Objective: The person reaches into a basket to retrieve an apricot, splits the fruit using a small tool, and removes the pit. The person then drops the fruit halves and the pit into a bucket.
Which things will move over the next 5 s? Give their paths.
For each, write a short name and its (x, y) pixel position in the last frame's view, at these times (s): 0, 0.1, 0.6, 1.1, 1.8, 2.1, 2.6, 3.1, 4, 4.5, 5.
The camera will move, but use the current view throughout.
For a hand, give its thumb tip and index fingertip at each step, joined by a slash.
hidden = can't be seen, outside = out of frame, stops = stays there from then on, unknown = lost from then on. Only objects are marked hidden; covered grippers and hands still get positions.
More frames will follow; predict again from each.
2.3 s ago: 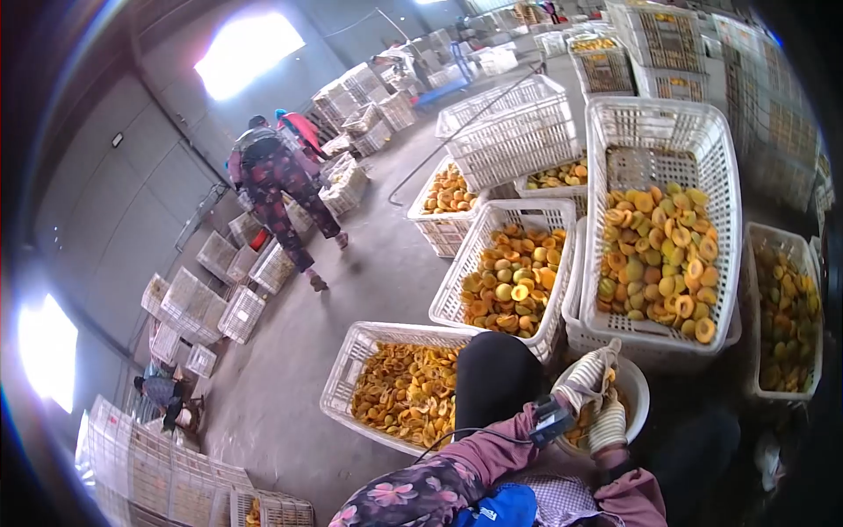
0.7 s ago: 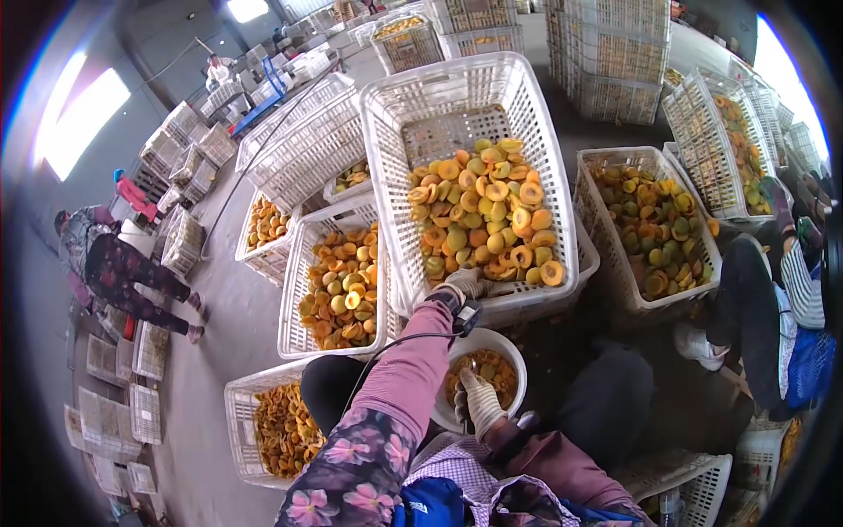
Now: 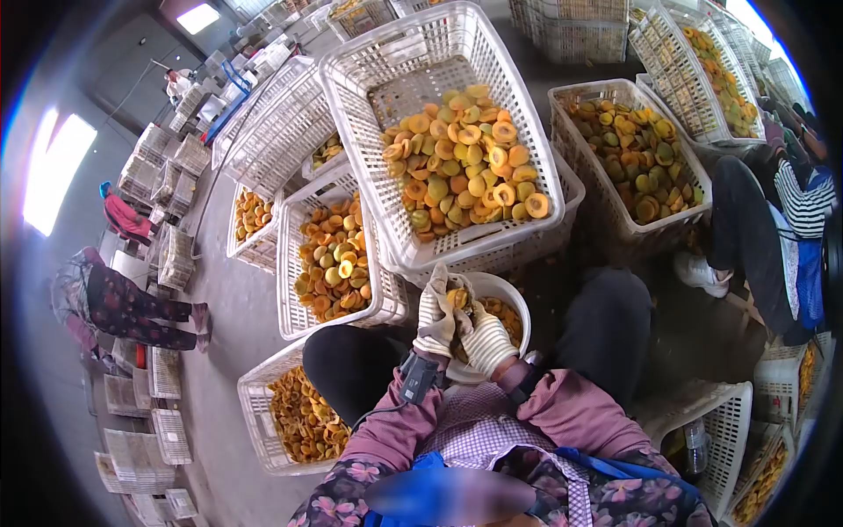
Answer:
small metal knife: (460, 320) (459, 322) (465, 332) (471, 343) (473, 308) (475, 312) (464, 313) (463, 312) (458, 338) (448, 346) hidden
apricot half: hidden hidden hidden hidden (470, 288) (465, 295) (456, 294) (451, 299) (456, 323) (461, 312) hidden
left hand: (439, 275)/(458, 280) (438, 276)/(456, 290) (409, 248)/(396, 243) (436, 219)/(429, 212) (455, 280)/(459, 261) (460, 300)/(455, 277) (441, 292)/(446, 280) (433, 287)/(447, 278) (450, 297)/(462, 302) (422, 306)/(434, 299) (436, 206)/(441, 207)
right hand: (459, 316)/(461, 308) (453, 322)/(452, 315) (470, 315)/(458, 335) (468, 310)/(469, 331) (471, 313)/(466, 307) (462, 307)/(451, 305) (455, 320)/(452, 315) (454, 317)/(466, 306) (449, 337)/(449, 351) (441, 343)/(431, 346) (461, 328)/(447, 327)

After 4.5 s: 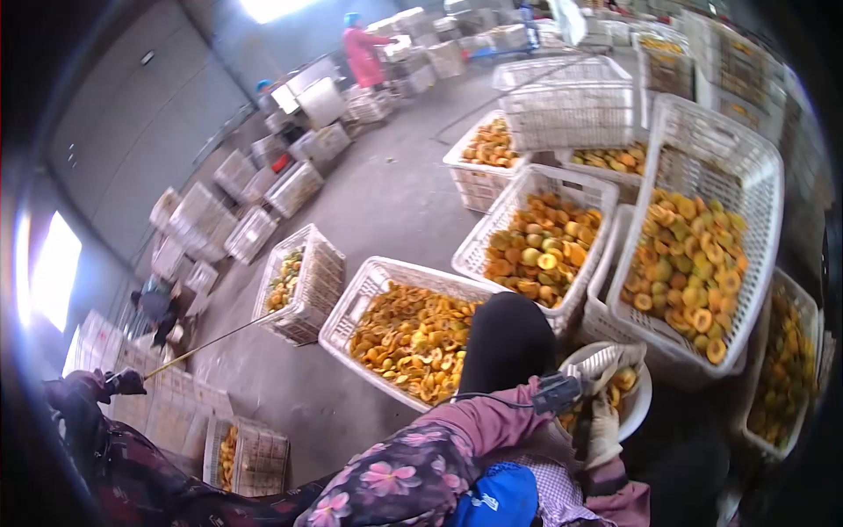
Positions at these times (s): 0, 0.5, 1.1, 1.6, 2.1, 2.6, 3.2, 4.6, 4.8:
small metal knife: (602, 397) hidden hidden (631, 384) (623, 391) (632, 388) (627, 390) hidden hidden
apricot half: hidden hidden (658, 353) (641, 370) (641, 376) (639, 372) (639, 378) hidden hidden
left hand: (604, 350)/(615, 352) (656, 283)/(656, 287) (640, 389)/(640, 403) (642, 347)/(645, 365) (644, 363)/(646, 368) (644, 348)/(649, 364) (645, 347)/(647, 367) (704, 304)/(705, 303) (712, 323)/(713, 314)
right hand: (602, 391)/(588, 385) (599, 388)/(589, 377) (632, 384)/(625, 376) (633, 384)/(641, 380) (627, 388)/(627, 389) (630, 387)/(633, 387) (627, 388)/(629, 388) (624, 384)/(608, 386) (671, 396)/(658, 389)

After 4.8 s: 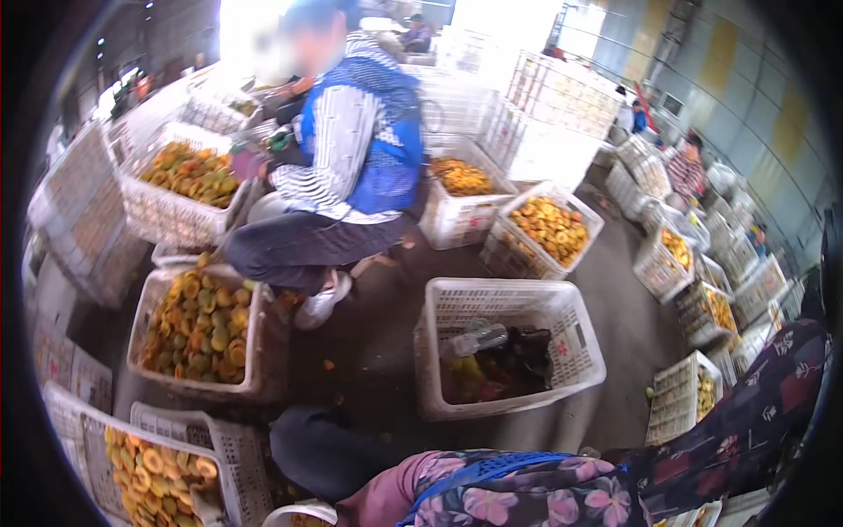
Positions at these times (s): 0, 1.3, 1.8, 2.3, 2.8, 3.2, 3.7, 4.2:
small metal knife: hidden outside (280, 519) (285, 523) outside outside outside outside
left hand: (191, 463)/(185, 461) outside outside outside outside outside outside unknown
right hand: (265, 504)/(270, 517) outside (270, 524)/outside outside outside outside outside outside

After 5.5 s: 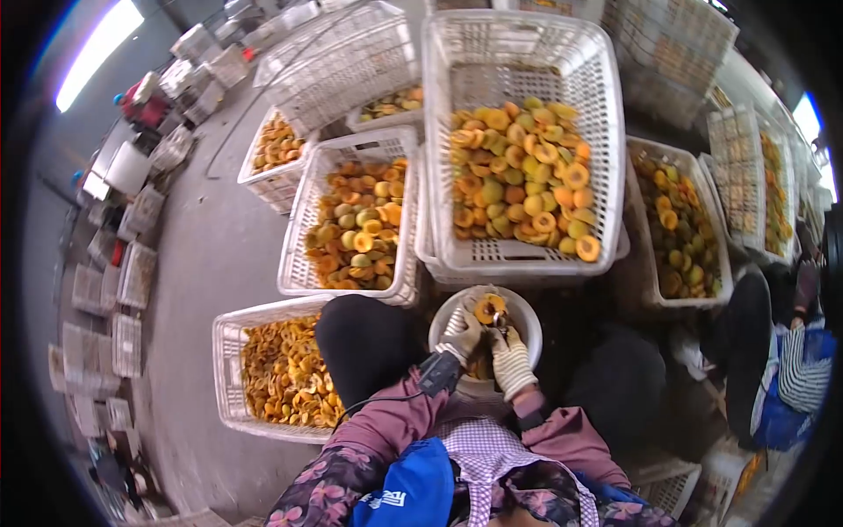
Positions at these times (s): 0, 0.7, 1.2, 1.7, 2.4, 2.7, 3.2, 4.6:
small metal knife: (499, 327) (484, 339) (484, 350) (498, 336) (493, 333) (493, 340) (483, 348) (498, 324)
apricot half: (490, 310) (487, 322) (405, 235) hidden hidden hidden hidden hidden
apricot half: hidden hidden hidden (532, 231) (503, 315) (505, 323) (431, 257) hidden
left hand: (475, 305)/(488, 293) (479, 303)/(488, 303) (417, 240)/(435, 229) (533, 240)/(536, 224) (501, 293)/(509, 301) (507, 300)/(512, 310) (425, 267)/(437, 256) (505, 308)/(511, 296)
right hand: (492, 334)/(496, 327) (475, 341)/(481, 339) (488, 343)/(477, 362) (504, 322)/(495, 325) (489, 333)/(486, 326) (486, 337)/(476, 337) (487, 347)/(475, 370) (495, 329)/(489, 328)

